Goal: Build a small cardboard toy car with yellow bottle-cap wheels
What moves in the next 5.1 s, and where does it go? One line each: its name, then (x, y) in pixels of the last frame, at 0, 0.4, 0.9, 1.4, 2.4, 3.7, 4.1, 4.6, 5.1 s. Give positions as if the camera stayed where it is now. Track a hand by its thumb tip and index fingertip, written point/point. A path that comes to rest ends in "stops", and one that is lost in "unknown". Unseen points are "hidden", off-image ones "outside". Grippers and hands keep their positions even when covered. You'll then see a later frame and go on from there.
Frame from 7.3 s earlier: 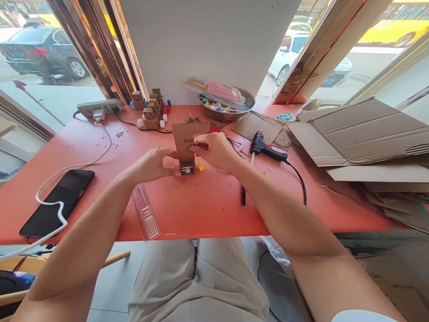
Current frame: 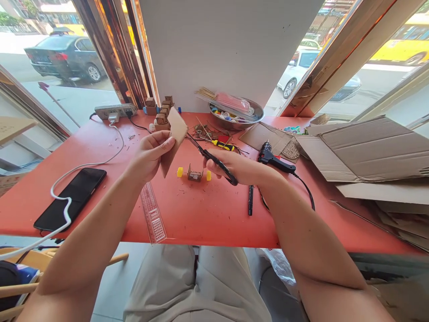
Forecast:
brown cardboard piece with printed logo: (174, 140) (170, 138) (180, 140) (179, 141) (180, 140) (190, 138) (191, 131) (201, 135) (201, 148)
black-handled scissors: (210, 157) (214, 159) (210, 160) (213, 160) (214, 159) (225, 152) (227, 151) (233, 154) (242, 158)
left hand: (181, 138)/(171, 141) (177, 135)/(169, 135) (190, 141)/(181, 138) (193, 139)/(184, 136) (195, 138)/(181, 138) (205, 136)/(195, 136) (197, 119)/(192, 124) (200, 144)/(205, 149) (187, 159)/(190, 142)
right hand: (192, 163)/(209, 170) (203, 166)/(212, 169) (195, 164)/(210, 171) (198, 164)/(211, 172) (197, 161)/(210, 166) (196, 149)/(214, 159) (218, 156)/(230, 157) (200, 144)/(203, 146) (204, 157)/(202, 160)

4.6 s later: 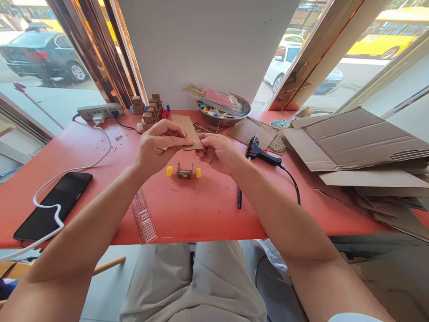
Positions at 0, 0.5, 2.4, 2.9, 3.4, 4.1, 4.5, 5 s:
brown cardboard piece with printed logo: (187, 132) (190, 146) (189, 150) (188, 153) (187, 150) (183, 137) stops
left hand: (187, 141)/(192, 147) (176, 158)/(179, 140) (183, 176)/(187, 164) unknown
right hand: (188, 142)/(191, 144) (193, 155)/(192, 158) (192, 158)/(201, 165) (193, 159)/(200, 166) (192, 156)/(189, 163) (184, 150)/(182, 147) (183, 149)/(186, 148) (182, 148)/(187, 150)

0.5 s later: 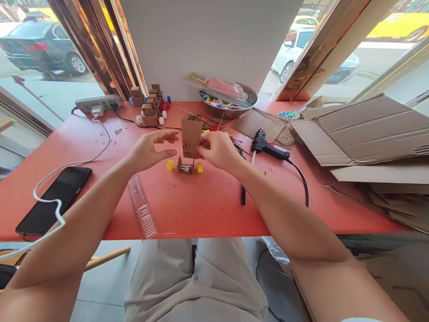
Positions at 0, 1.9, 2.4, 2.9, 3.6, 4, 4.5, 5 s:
brown cardboard piece with printed logo: (191, 139) (190, 144) (190, 146) (189, 143) (183, 129) (184, 130) (182, 130) (187, 143)
left hand: (177, 152)/(180, 133) (185, 170)/(188, 158) unknown
right hand: (195, 148)/(193, 152) (194, 152)/(203, 159) (195, 153)/(202, 160) (193, 150)/(191, 157) (184, 143)/(183, 139) (183, 142)/(187, 141) stops

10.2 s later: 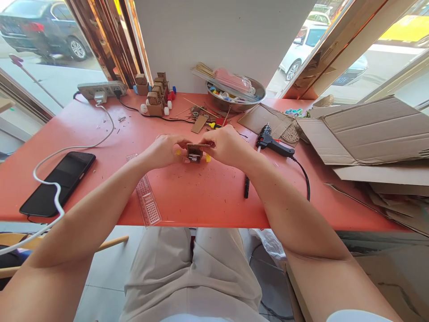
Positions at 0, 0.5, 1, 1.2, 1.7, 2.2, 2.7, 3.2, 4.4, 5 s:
brown cardboard piece with printed logo: (196, 148) (200, 150) (198, 151) (200, 149) (201, 147) (192, 129) (184, 136) (185, 130) stops
cardboard car chassis with yellow wheels: (194, 157) (194, 157) (186, 153) (190, 154) (189, 151) (196, 156) stops
left hand: (185, 156)/(191, 149) (190, 158)/(190, 152) (193, 155)/(191, 153) (197, 155)/(192, 153) (197, 154)/(196, 153) (192, 139)/(195, 125) (183, 126)/(181, 129) (181, 124)/(173, 124) (182, 128)/(177, 126) (186, 127)/(178, 134)
right hand: (200, 147)/(196, 152) (202, 159)/(193, 155) (200, 163)/(190, 149) (200, 154)/(193, 147) (197, 145)/(195, 146) (192, 129)/(188, 130) (182, 126)/(181, 119) (184, 128)/(187, 125) (185, 126)/(189, 127) (186, 126)/(185, 129)

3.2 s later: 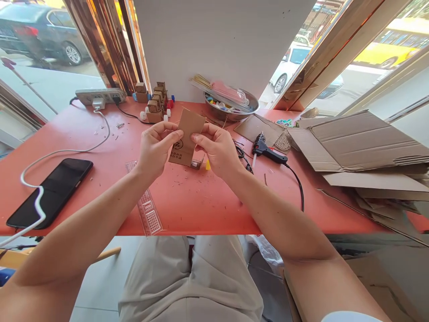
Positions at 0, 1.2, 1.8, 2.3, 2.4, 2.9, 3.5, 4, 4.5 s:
brown cardboard piece with printed logo: (186, 138) (187, 140) (185, 139) (189, 144) (188, 143) (187, 147) (186, 147) (184, 149) (188, 145)
left hand: (182, 132)/(175, 132) (184, 137)/(178, 134) (187, 136)/(179, 141) (192, 128)/(191, 141) (196, 136)/(189, 139) (194, 140)/(183, 142) (191, 138)/(179, 142) (191, 135)/(180, 144) (188, 121)/(189, 143)
right hand: (186, 137)/(188, 134) (186, 135)/(190, 135) (187, 135)/(187, 137) (194, 137)/(181, 136) (195, 137)/(181, 133) (188, 135)/(190, 143) (183, 137)/(189, 143) (179, 136)/(189, 143) (185, 143)/(193, 141)

